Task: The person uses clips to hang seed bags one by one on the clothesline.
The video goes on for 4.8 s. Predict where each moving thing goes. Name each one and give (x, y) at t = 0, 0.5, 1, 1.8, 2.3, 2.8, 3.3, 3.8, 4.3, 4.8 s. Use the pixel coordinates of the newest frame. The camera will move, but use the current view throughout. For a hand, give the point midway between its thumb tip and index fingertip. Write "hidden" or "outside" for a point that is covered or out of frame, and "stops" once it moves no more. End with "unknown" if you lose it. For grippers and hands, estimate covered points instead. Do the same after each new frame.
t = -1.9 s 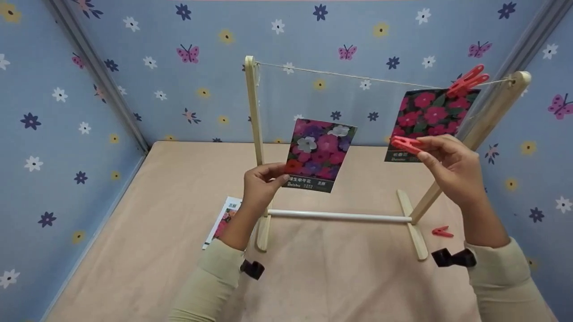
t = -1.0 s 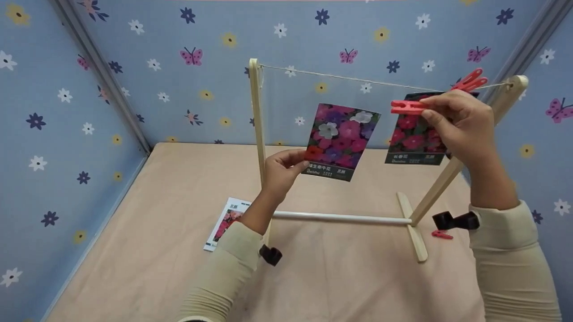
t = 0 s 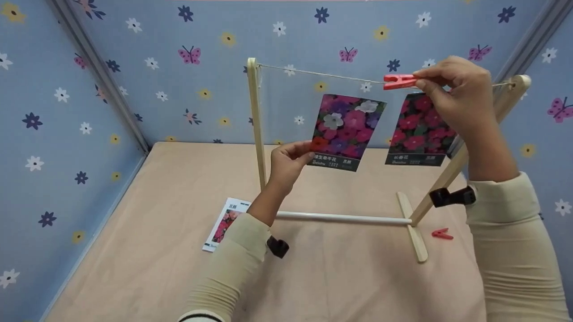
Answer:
seed packet with purple, pink and white petunias: (346, 132) (352, 130) (357, 128) (361, 130) (363, 133) (364, 133) (363, 132) (360, 127) stops
red plastic clothespin: (400, 81) (394, 84) (388, 91) (384, 95) (385, 92) stops
left hand: (308, 146) (313, 143) (318, 140) (322, 143) (325, 147) (326, 149) (323, 152) (313, 155) (311, 169) (296, 183)
right hand: (411, 73) (404, 73) (396, 81) (391, 88) (389, 82) (396, 85) (393, 119) (398, 145) (396, 165) (404, 182)

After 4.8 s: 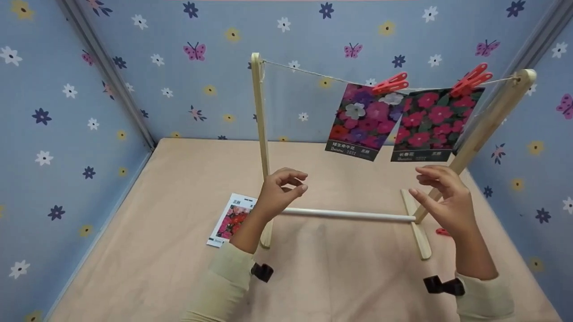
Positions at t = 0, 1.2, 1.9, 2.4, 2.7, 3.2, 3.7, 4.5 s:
left hand: (300, 178) (257, 197) (225, 198) (212, 202) (204, 204) (202, 213) (206, 219) (211, 223)
right hand: (408, 177) (431, 204) (449, 211) (455, 220) (459, 223) (458, 225) (450, 229) (443, 234)

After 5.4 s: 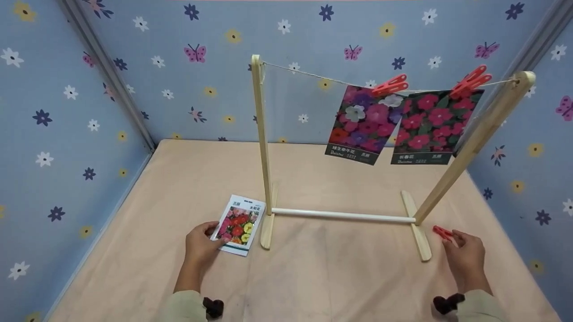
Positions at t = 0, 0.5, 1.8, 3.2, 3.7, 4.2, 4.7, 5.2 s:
white seed packet with colorful flowers: (238, 225) (238, 222) (233, 220) (240, 210) (254, 205) (269, 203) (279, 195) (288, 179)
red plastic clothespin: (443, 233) (444, 234) (449, 234) (440, 221) (422, 216) (401, 212) (385, 201) (378, 177)
left hand: (217, 226) (215, 225) (207, 221) (214, 218) (228, 213) (241, 211) (249, 203) (256, 186)
right hand: (442, 230) (444, 232) (445, 231) (438, 222) (423, 215) (401, 211) (387, 199) (382, 175)

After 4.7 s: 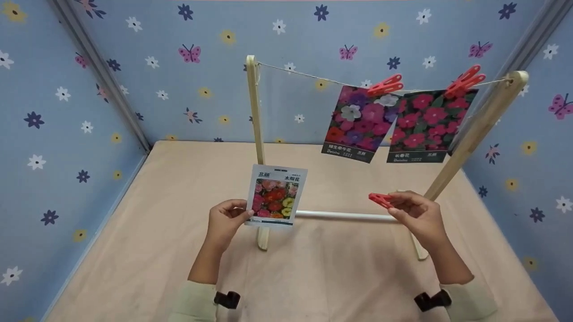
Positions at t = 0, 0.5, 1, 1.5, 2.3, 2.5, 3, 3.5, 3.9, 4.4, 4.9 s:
white seed packet with colorful flowers: (276, 196) (284, 180) (292, 158) (296, 132) (302, 120) stops
red plastic clothespin: (381, 200) (374, 177) (374, 147) (359, 119) (331, 86) (332, 75) (324, 74) (322, 79) stops
left hand: (246, 204) (252, 187) (256, 166) (259, 145) (263, 135) stops
right hand: (383, 199) (378, 175) (377, 146) (364, 118) (339, 81) (338, 72) (330, 68) (328, 71) (325, 75) (323, 76) (329, 71)

